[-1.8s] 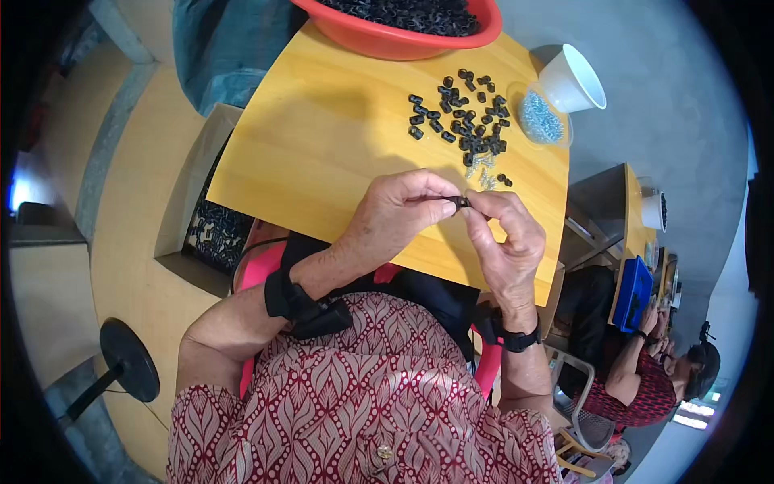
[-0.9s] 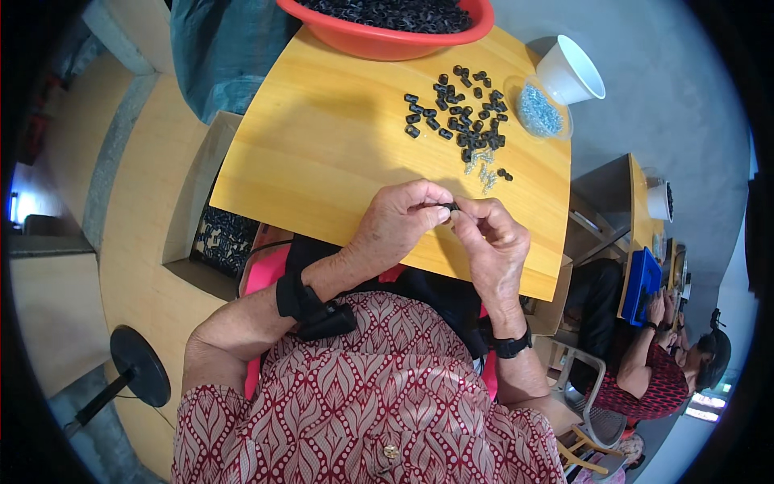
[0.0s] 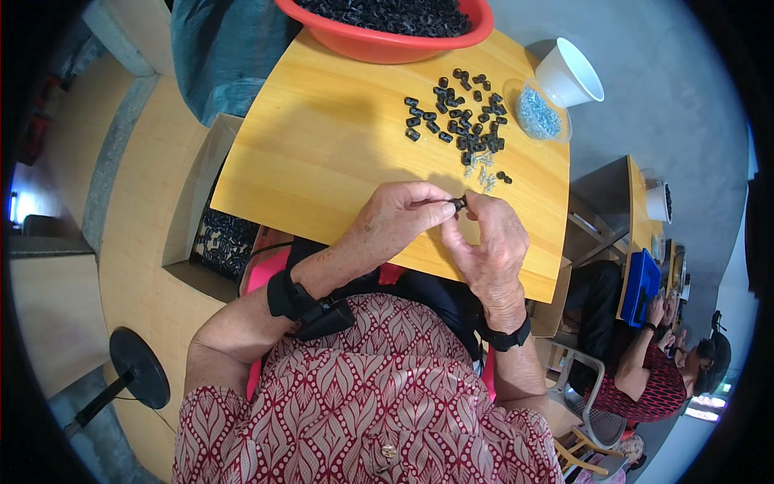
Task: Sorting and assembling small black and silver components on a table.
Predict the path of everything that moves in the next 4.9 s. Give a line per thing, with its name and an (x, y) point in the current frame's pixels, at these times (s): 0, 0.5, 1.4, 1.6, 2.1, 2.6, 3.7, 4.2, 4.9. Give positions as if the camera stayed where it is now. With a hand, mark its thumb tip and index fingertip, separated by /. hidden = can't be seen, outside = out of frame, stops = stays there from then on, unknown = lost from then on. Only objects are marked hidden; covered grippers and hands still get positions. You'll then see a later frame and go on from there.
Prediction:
black plastic cord-lock barrel: hidden hidden hidden hidden hidden hidden hidden (439, 169) (456, 180)
left hand: (443, 210)/(449, 208) (444, 211)/(452, 212) (197, 129)/(190, 112) (285, 122)/(295, 102) (456, 173)/(463, 171) (435, 177)/(442, 174) (433, 174)/(440, 172) (427, 166)/(435, 163) (445, 186)/(450, 174)
right hand: (450, 216)/(468, 199) (442, 219)/(458, 215) (511, 184)/(514, 177) (517, 180)/(520, 175) (521, 186)/(525, 182) (483, 186)/(490, 174) (474, 155)/(475, 148) (442, 175)/(446, 165) (458, 194)/(463, 182)

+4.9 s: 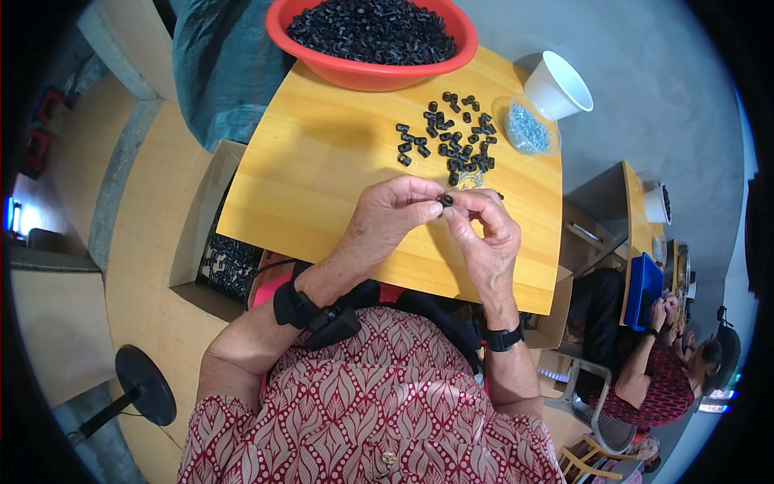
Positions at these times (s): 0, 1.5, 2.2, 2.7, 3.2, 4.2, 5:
black plastic cord-lock barrel: (445, 201) (438, 217) (425, 213) (426, 211) (423, 212) (431, 184) (394, 186)
left hand: (435, 207)/(439, 195) (432, 217)/(436, 218) (421, 215)/(418, 212) (420, 215)/(418, 212) (420, 213)/(416, 209) (420, 179)/(437, 171) (386, 196)/(393, 174)
right hand: (447, 214)/(451, 202) (434, 228)/(443, 211) (425, 227)/(426, 212) (425, 223)/(425, 204) (423, 222)/(424, 208) (429, 223)/(428, 209) (430, 221)/(428, 210)

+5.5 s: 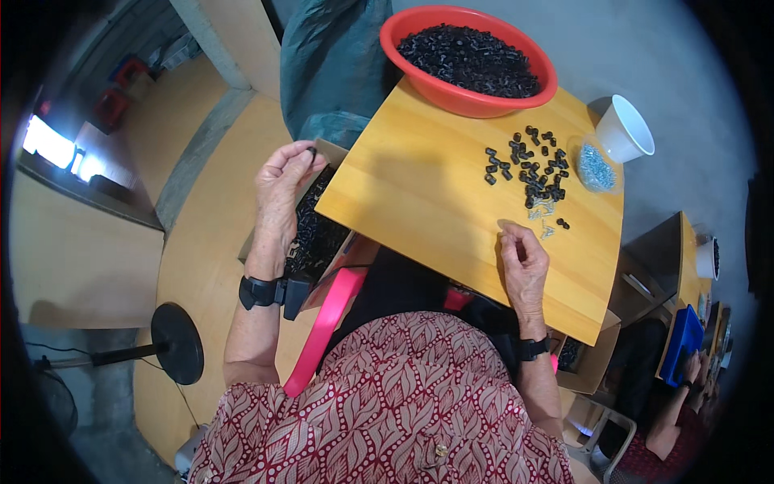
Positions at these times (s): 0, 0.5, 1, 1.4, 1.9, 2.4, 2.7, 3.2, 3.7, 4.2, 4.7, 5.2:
black plastic cord-lock barrel: (312, 151) (316, 164) (364, 169) (473, 201) (489, 240) (503, 238) (514, 239) (508, 236) (514, 239) (519, 244) (517, 242) (511, 243)
small silver spring: hidden hidden hidden hidden hidden hidden hidden hidden (540, 236) (526, 239) (522, 242) hidden
left hand: (305, 151)/(311, 145) (310, 168)/(314, 156) (356, 176)/(362, 156) (467, 208)/(476, 193) (481, 240)/(488, 233) (503, 242)/(505, 239) (515, 248)/(515, 245) (506, 243)/(508, 239) (510, 246)/(514, 241) (515, 249)/(518, 243) (511, 248)/(513, 242) (507, 249)/(511, 244)
right hand: (507, 238)/(505, 226) (509, 239)/(506, 229) (508, 238)/(504, 227) (508, 242)/(510, 228) (492, 252)/(499, 236) (551, 235)/(552, 221) (571, 232)/(570, 221) (543, 242)/(543, 234) (543, 240)/(543, 235) (527, 247)/(531, 236) (520, 252)/(523, 240) (540, 251)/(541, 238)

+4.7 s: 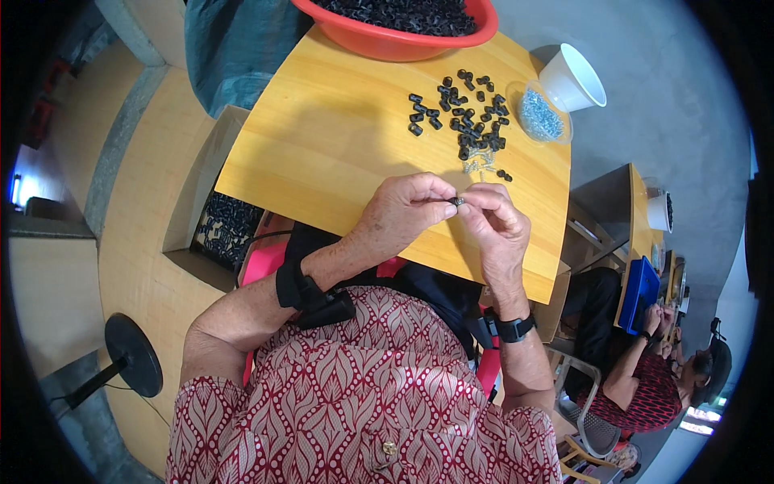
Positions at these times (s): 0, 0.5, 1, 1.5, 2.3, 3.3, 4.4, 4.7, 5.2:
black plastic cord-lock barrel: (455, 201) (448, 202) (453, 205) (457, 209) (462, 215) (462, 222) (463, 224) (461, 225) (463, 216)
small black plastic plunger: (508, 178) (508, 178) (505, 177) (496, 206) (469, 215) (468, 222) (469, 221) (466, 224) (466, 215)
right hand: (458, 212)/(462, 199) (482, 211)/(483, 195) (505, 186)/(509, 176) (499, 212)/(499, 205) (471, 223)/(473, 213) (466, 232)/(472, 216) (459, 232)/(476, 220) (455, 232)/(471, 229) (454, 224)/(468, 219)

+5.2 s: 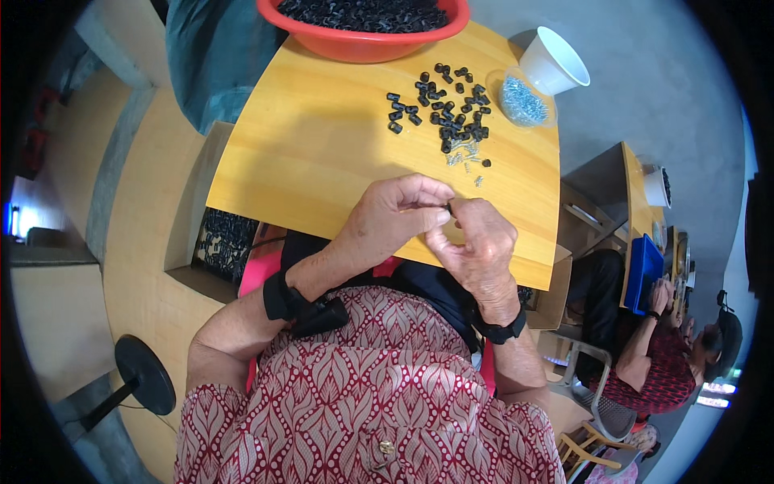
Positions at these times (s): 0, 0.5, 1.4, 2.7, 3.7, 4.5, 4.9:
black plastic cord-lock barrel: (447, 208) (272, 96) hidden hidden hidden hidden hidden
black plastic cord-lock barrel: (446, 146) (446, 146) (446, 146) (415, 180) (415, 203) (416, 198) (418, 197)
left hand: (438, 211)/(447, 198) (273, 112)/(276, 91) (314, 165)/(325, 157) (407, 184)/(411, 174) (408, 197)/(416, 196) (413, 207)/(416, 199) (415, 206)/(419, 197)
right hand: (439, 217)/(453, 211) (485, 196)/(495, 185) (484, 161)/(486, 157) (420, 192)/(421, 174) (419, 212)/(424, 198) (474, 170)/(478, 169) (469, 180)/(471, 177)

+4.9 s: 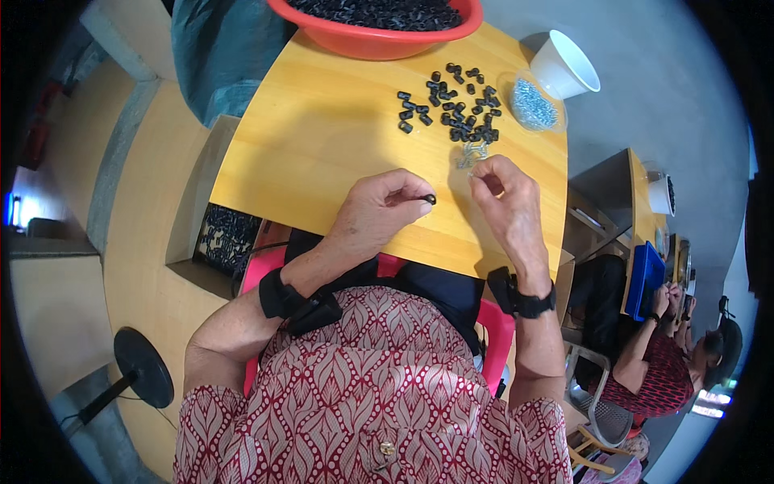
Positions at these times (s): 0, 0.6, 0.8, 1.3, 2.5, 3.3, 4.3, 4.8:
small silver spring: (472, 174) (439, 206) hidden hidden hidden hidden hidden hidden
small black plastic plunger: (497, 166) (497, 166) (497, 166) (497, 166) hidden (451, 186) (440, 196) (443, 200)
left hand: (427, 208)/(431, 199) (426, 211)/(429, 197) (429, 211)/(432, 198) (425, 208)/(428, 201) (424, 195)/(427, 182) (428, 196)/(434, 185) (430, 204)/(435, 193) (432, 206)/(436, 200)
right hand: (481, 184)/(483, 180) (442, 215)/(448, 207) (447, 217)/(454, 209) (507, 175)/(508, 166) (433, 208)/(443, 201) (456, 197)/(461, 185) (446, 207)/(447, 196) (441, 213)/(447, 198)

